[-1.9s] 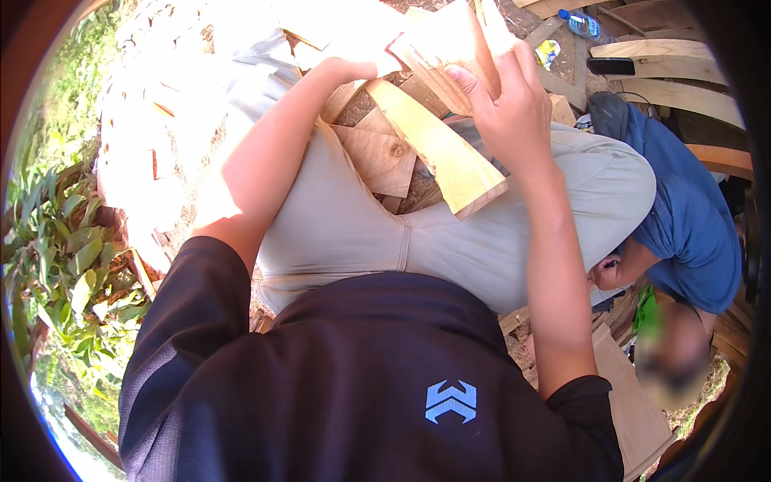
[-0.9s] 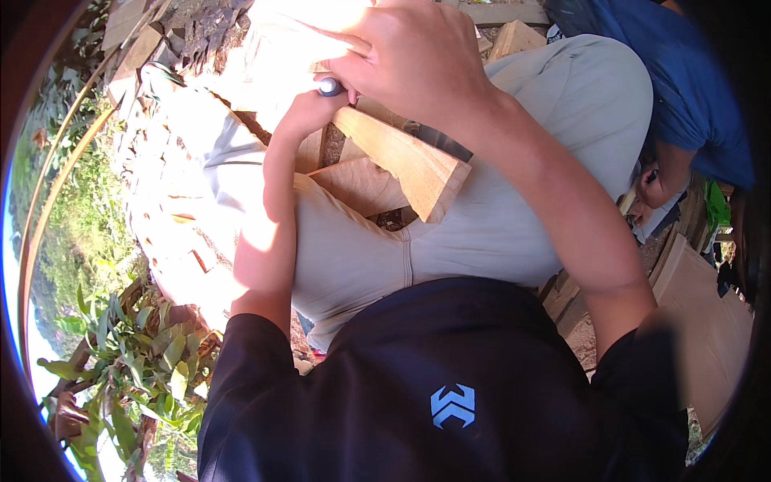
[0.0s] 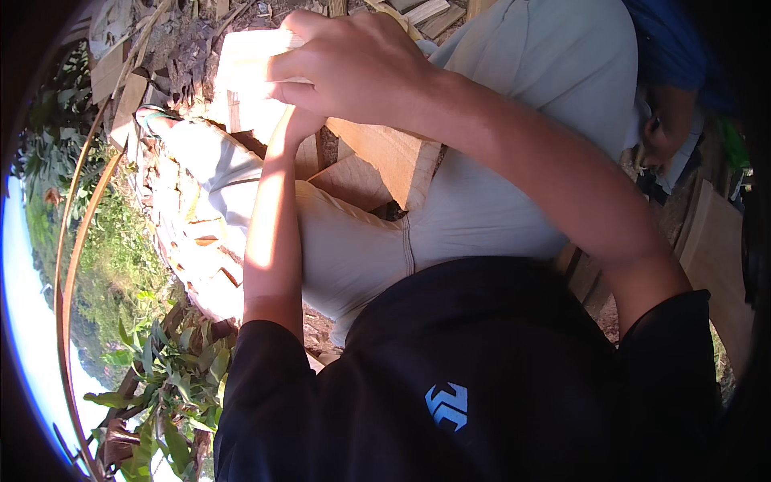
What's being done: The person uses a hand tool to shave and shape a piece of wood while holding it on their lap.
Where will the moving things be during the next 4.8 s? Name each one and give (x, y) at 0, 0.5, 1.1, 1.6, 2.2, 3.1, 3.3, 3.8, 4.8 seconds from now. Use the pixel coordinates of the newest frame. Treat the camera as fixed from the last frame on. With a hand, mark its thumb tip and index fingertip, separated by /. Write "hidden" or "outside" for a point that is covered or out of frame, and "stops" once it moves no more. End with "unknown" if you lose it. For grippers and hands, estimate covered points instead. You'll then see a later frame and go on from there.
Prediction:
rectangular wooden block: (265, 63) (272, 58) (238, 63) (242, 85) (258, 49) (288, 85) (233, 70) (282, 56) (288, 69)
blue-handled chisel: hidden hidden hidden hidden (303, 97) hidden hidden (281, 88) (318, 90)
left hand: (340, 88)/(339, 72) (340, 90)/(342, 76) (340, 96)/(341, 82) (327, 88)/(324, 68) (324, 91)/(324, 92) (339, 86)/(341, 73) (327, 89)/(330, 76) (304, 83)/(304, 78) (342, 88)/(340, 77)
right hand: (283, 93)/(276, 82) (294, 87)/(292, 75) (268, 94)/(262, 87) (272, 110)/(264, 101) (274, 72)/(276, 58) (294, 104)/(281, 92) (269, 100)/(264, 86) (296, 45)/(311, 40) (297, 61)/(318, 54)

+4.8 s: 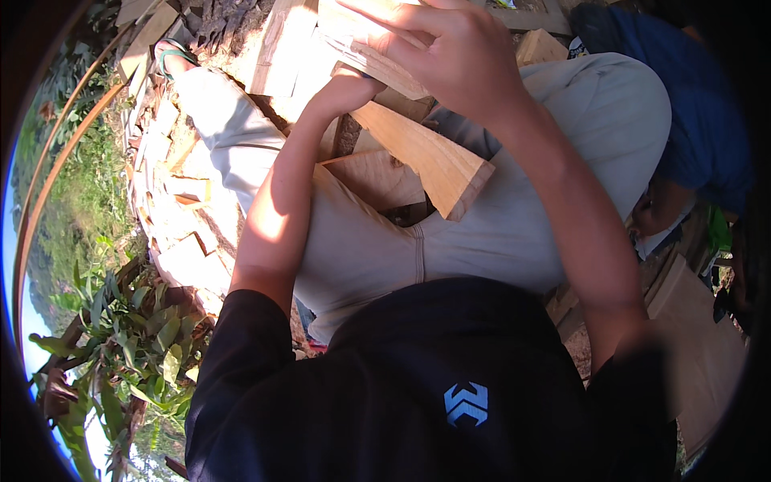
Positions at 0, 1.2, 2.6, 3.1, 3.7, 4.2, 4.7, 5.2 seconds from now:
rectangular wooden block: (376, 43) (378, 53) (404, 12) (398, 19) (387, 28) (384, 34) (376, 47) (377, 48)
blue-handled chisel: (361, 75) (381, 74) (381, 49) (381, 64) (393, 71) (360, 48) (375, 51) (379, 49)
left hand: (388, 81)/(386, 70) (399, 83)/(400, 78) (392, 55)/(394, 61) (388, 66)/(396, 65) (396, 82)/(396, 80) (377, 67)/(380, 63) (382, 67)/(386, 62) (390, 66)/(393, 56)
right hand: (391, 40)/(409, 42) (374, 10)/outside outside outside (376, 25)/(363, 6) (406, 6)/outside (385, 17)/outside (387, 17)/outside

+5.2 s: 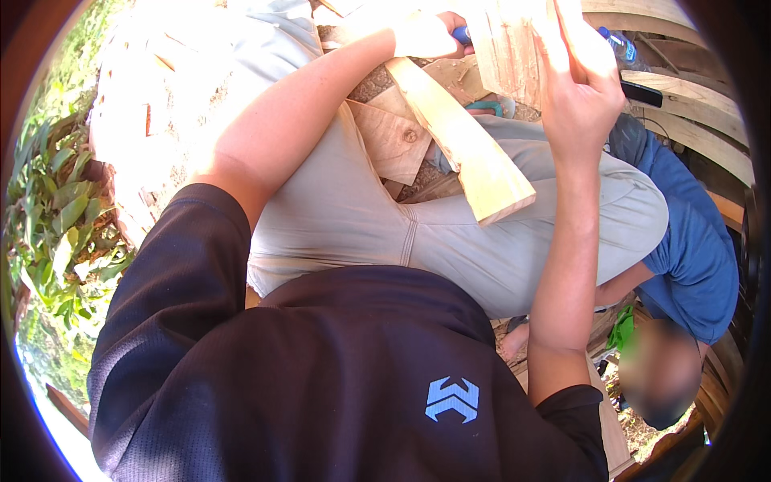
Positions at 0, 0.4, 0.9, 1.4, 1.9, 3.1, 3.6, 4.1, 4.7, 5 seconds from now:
rectangular wooden block: (513, 46) (517, 37) (517, 50) (512, 51) (512, 51) (531, 46) (557, 25) (533, 10) outside outside
blue-handled chisel: (460, 35) (462, 39) (452, 27) (455, 32) (454, 35) (423, 6) outside (432, 1) (440, 7) (442, 17)
left hand: (458, 54)/(466, 48) (463, 48)/(470, 45) (455, 48)/(460, 46) (459, 51)/(464, 51) (459, 54)/(463, 54) (438, 6)/(436, 8) outside/(429, 3) (447, 1)/(436, 13) (463, 12)/(454, 4) (469, 19)/(460, 14)
right hand: (545, 35)/(556, 10) (536, 29)/(545, 9) (544, 20)/(549, 7) (538, 19)/(547, 5) (540, 20)/(550, 8) (564, 22)/(566, 8) outside outside outside outside

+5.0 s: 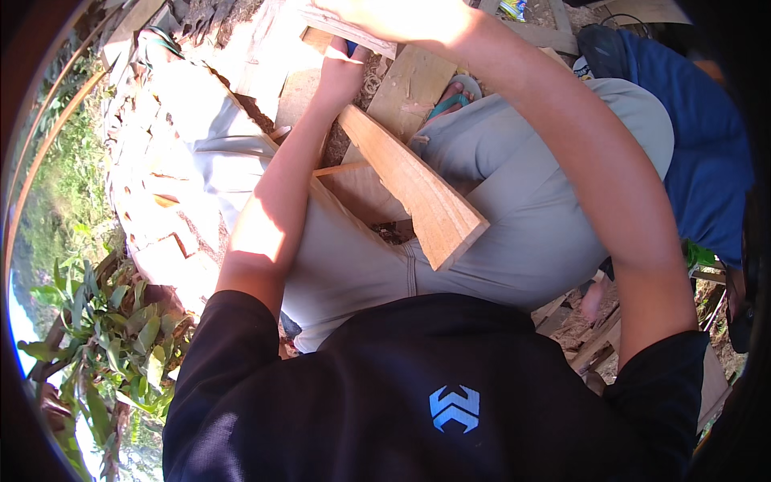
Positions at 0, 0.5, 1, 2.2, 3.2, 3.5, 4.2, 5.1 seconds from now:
rectangular wooden block: (349, 24) (374, 21) (350, 19) (330, 15) (393, 8) (355, 28) (358, 15) (347, 30)
blue-handled chisel: (353, 51) (368, 58) (344, 63) (344, 78) (335, 80) (334, 73) (350, 58) (368, 62)
left hand: (375, 38)/(368, 34) (356, 38)/(379, 53) (350, 72)/(356, 74) (343, 50)/(360, 66) (327, 60)/(345, 64) (333, 56)/(345, 54) (348, 48)/(360, 53) (370, 37)/(382, 53)
right hand: outside outside outside (359, 15)/outside outside outside outside outside

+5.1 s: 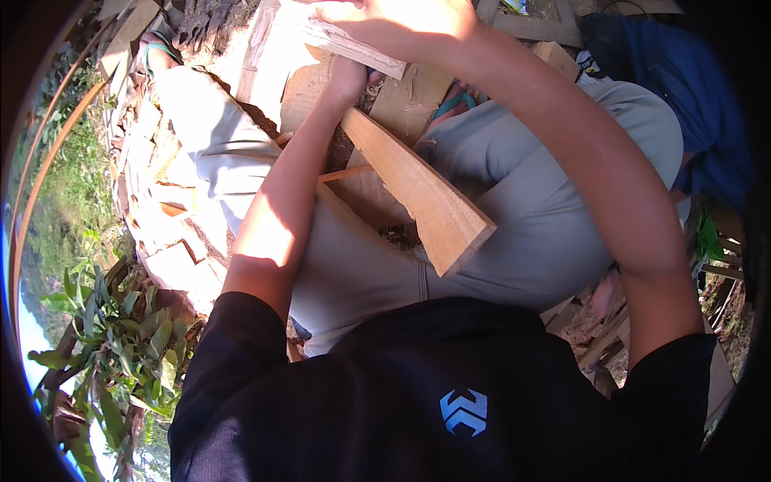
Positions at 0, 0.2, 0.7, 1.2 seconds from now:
rectangular wooden block: (343, 36) (349, 29) (380, 45) (355, 51)
blue-handled chisel: (368, 63) (372, 64) (378, 70) (349, 74)
left hand: (369, 38)/(382, 54) (375, 37)/(388, 58) (392, 51)/(396, 79) (353, 39)/(365, 67)
right hand: outside outside outside (361, 43)/(351, 27)

